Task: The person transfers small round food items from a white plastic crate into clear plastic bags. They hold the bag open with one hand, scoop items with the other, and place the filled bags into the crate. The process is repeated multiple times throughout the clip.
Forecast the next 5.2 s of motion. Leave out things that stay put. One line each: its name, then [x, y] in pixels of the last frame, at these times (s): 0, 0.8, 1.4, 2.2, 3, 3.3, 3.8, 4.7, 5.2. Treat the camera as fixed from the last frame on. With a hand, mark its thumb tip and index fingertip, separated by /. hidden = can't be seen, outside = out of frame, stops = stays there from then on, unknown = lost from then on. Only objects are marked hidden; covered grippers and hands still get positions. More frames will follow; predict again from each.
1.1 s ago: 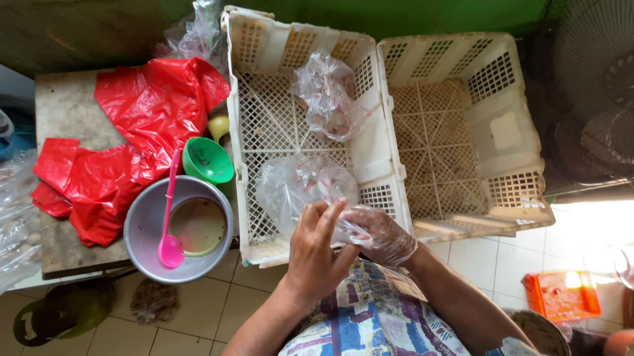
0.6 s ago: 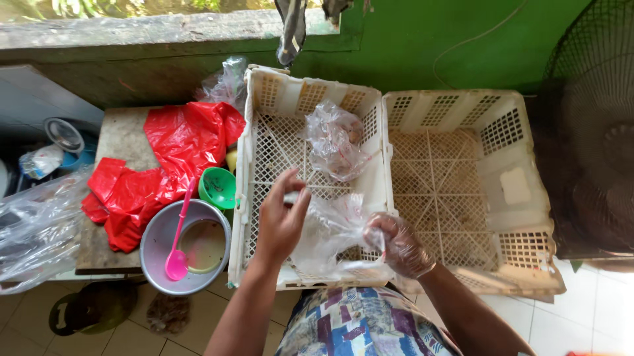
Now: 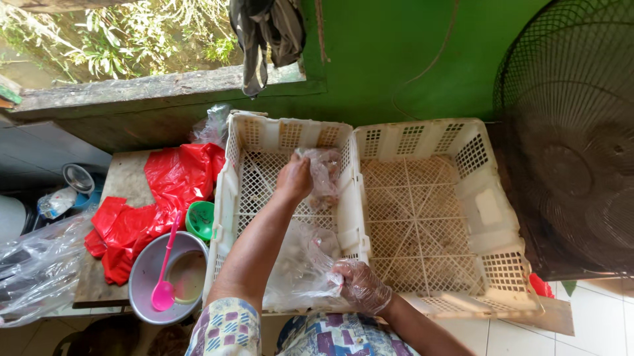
translucent plastic bag of white balls: [300, 265] [301, 253] [293, 186] [292, 163] stops
clear plastic bag of brown food pieces: [322, 178] [256, 183] [235, 278] [317, 253] [354, 229] [414, 211] [437, 229] [428, 259] [417, 260]
left hand: [309, 170]/[310, 159] [220, 141]/[224, 154] [207, 251]/[220, 246] [274, 271]/[271, 250] [332, 244]/[314, 197] [388, 198]/[394, 194] [401, 150]/[413, 153] [410, 243]/[404, 256] [408, 237]/[401, 255]
right hand: [331, 285]/[333, 281] [349, 245]/[340, 258] [302, 133]/[299, 129] [357, 252]/[347, 247] [404, 199]/[396, 204] [498, 194]/[490, 190] [575, 248]/[549, 239] [447, 289]/[451, 279] [435, 275]/[434, 265]

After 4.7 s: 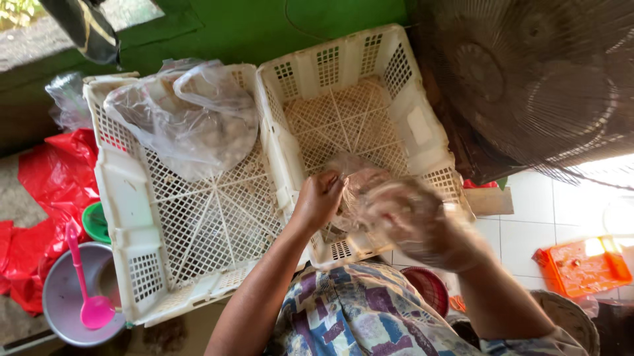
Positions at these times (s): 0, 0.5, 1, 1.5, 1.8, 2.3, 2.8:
clear plastic bag of brown food pieces: [359, 193] [354, 195] [358, 203] [361, 205] [362, 208] [353, 201] [365, 201]
left hand: [342, 180]/[340, 194] [339, 174]/[336, 194] [340, 176]/[338, 200] [344, 185]/[345, 207] [343, 191]/[348, 209] [336, 193]/[347, 210] [350, 211]/[346, 207]
right hand: [375, 222]/[376, 212] [374, 204]/[373, 194] [382, 222]/[381, 219] [387, 221]/[388, 220] [391, 224]/[386, 213] [354, 193]/[348, 180] [393, 212]/[387, 169]

